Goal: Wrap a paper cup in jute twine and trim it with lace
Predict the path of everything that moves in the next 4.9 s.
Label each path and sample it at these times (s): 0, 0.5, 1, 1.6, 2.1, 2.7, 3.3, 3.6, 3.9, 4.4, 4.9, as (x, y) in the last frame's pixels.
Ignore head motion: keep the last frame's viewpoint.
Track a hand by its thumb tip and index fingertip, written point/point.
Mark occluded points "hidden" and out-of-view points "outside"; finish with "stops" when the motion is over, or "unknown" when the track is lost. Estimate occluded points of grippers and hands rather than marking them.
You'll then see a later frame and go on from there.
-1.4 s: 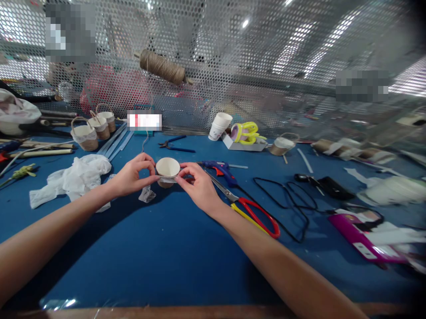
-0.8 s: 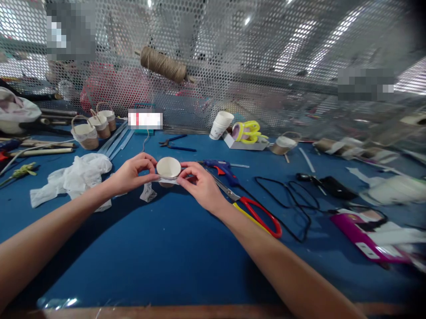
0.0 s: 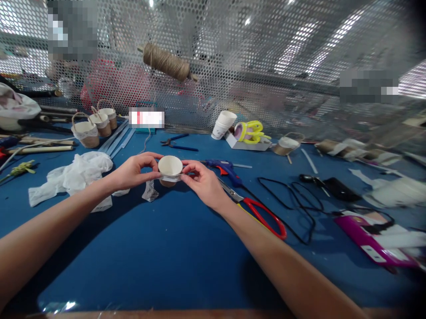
twine-wrapped paper cup: (170, 171) (169, 171) (169, 191) (177, 210) (178, 214) (180, 220) (179, 226) (177, 223) (173, 220) stops
white lace strip: (168, 178) (167, 178) (167, 182) (171, 196) (171, 200) (171, 204) (172, 206) (171, 208) (168, 202) stops
left hand: (161, 175)/(155, 175) (161, 175)/(155, 175) (160, 179)/(153, 181) (163, 195)/(152, 197) (165, 200)/(151, 201) (163, 207)/(151, 207) (162, 206)/(153, 204) (161, 220)/(170, 205) (172, 215)/(163, 213) (172, 213)/(167, 210) (174, 212)/(166, 210)
right hand: (181, 175)/(184, 175) (181, 175)/(178, 171) (184, 184)/(182, 182) (190, 198)/(190, 199) (190, 199)/(191, 200) (191, 203)/(191, 202) (191, 207)/(190, 206) (188, 207)/(189, 207) (188, 198)/(187, 190) (185, 195)/(190, 197) (186, 194)/(191, 196)

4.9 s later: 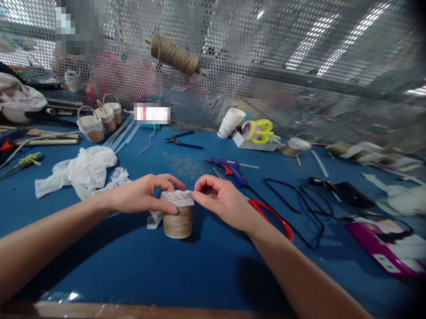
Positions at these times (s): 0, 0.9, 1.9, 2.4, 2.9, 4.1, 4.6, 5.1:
twine-wrapped paper cup: (177, 215) (182, 216) (189, 217) (189, 215) (186, 222) (173, 207) (174, 203) (176, 201)
white lace strip: (174, 198) (176, 201) (179, 203) (180, 201) (179, 202) (176, 196) (179, 193) (184, 190)
left hand: (179, 211)/(171, 208) (177, 223)/(180, 193) (171, 202)/(171, 195) (177, 204)/(167, 205) (178, 203)/(166, 204) (183, 205)/(175, 189) (180, 198)/(174, 188) (176, 191)/(170, 193)
right hand: (192, 193)/(197, 195) (189, 202)/(195, 203) (191, 207)/(196, 208) (192, 205)/(197, 207) (191, 208)/(196, 208) (183, 209)/(185, 207) (186, 202)/(190, 205) (187, 197)/(186, 198)

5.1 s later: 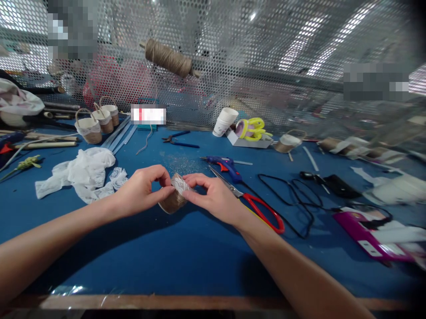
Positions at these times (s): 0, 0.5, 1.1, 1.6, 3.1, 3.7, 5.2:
twine-wrapped paper cup: (173, 196) (173, 195) (175, 188) (184, 180) (169, 172) (168, 171) (169, 175)
white lace strip: (180, 185) (181, 185) (182, 205) (182, 197) (180, 185) (179, 187) (176, 192)
left hand: (173, 186)/(167, 189) (171, 179)/(170, 182) (178, 203)/(177, 193) (164, 191)/(164, 190) (175, 182)/(169, 168) (173, 180)/(169, 166) (176, 189)/(167, 169)
right hand: (183, 192)/(182, 193) (184, 195)/(181, 194) (187, 193)/(182, 192) (193, 185)/(191, 184) (178, 189)/(182, 190) (175, 194)/(180, 196) (226, 165)/(228, 161)

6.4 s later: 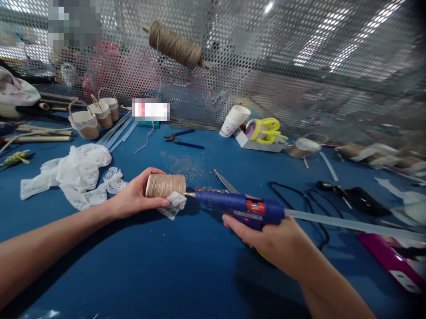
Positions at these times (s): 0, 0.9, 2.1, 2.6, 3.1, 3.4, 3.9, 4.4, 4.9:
blue hot glue gun: (243, 208) (244, 206) hidden (245, 206) (239, 200) (237, 201) (234, 192) (239, 199) (239, 202)
left hand: (170, 201)/(164, 178) (169, 203)/(165, 180) (169, 206)/(166, 180) (169, 205)/(166, 180) (168, 207)/(166, 181) (168, 204)/(166, 179) (168, 211)/(167, 180) (168, 207)/(165, 179) (168, 206)/(165, 178)

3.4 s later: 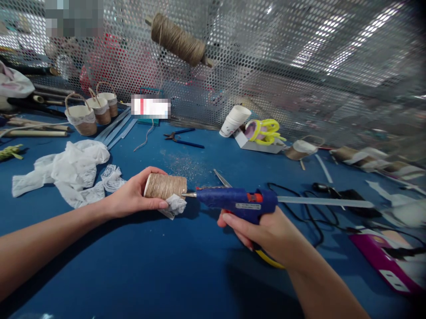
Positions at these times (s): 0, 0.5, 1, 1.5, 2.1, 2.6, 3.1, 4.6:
blue hot glue gun: (240, 202) (236, 193) (241, 200) (242, 204) (239, 201) (243, 199) (246, 197) (242, 197)
left hand: (168, 204)/(166, 179) (168, 211)/(167, 179) (168, 207)/(165, 178) (169, 206)/(165, 177) (168, 209)/(166, 179) (167, 208)/(164, 177) (168, 209)/(164, 177) (168, 213)/(164, 179)
right hand: (220, 214)/(222, 225) (221, 203)/(221, 218) (221, 211)/(229, 225) (221, 213)/(237, 229) (219, 211)/(225, 224) (223, 211)/(233, 227) (223, 209)/(238, 227) (224, 209)/(227, 226)

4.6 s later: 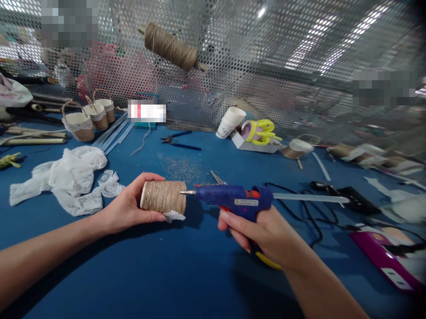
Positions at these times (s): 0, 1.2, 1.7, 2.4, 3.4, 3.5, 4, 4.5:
twine-wrapped paper cup: (163, 197) (163, 197) (163, 196) (161, 193) (167, 195) (171, 194) (182, 200) (174, 224)
white lace strip: (174, 216) (174, 216) (174, 217) (172, 211) (175, 211) (176, 212) (184, 202) (174, 208)
blue hot glue gun: (236, 198) (233, 201) (234, 199) (225, 160) (226, 173) stops
left hand: (164, 217)/(161, 183) (166, 218)/(161, 182) (165, 220)/(161, 183) (165, 213)/(158, 180) (168, 207)/(168, 186) (170, 211)/(164, 181) (167, 224)/(168, 204) (158, 193)/(149, 199)
right hand: (219, 211)/(223, 228) (219, 215)/(222, 231) (220, 212)/(220, 229) (226, 164)/(230, 174) (187, 206)/(182, 208) (191, 204)/(187, 205) (198, 205)/(197, 208) (198, 226)/(196, 228)

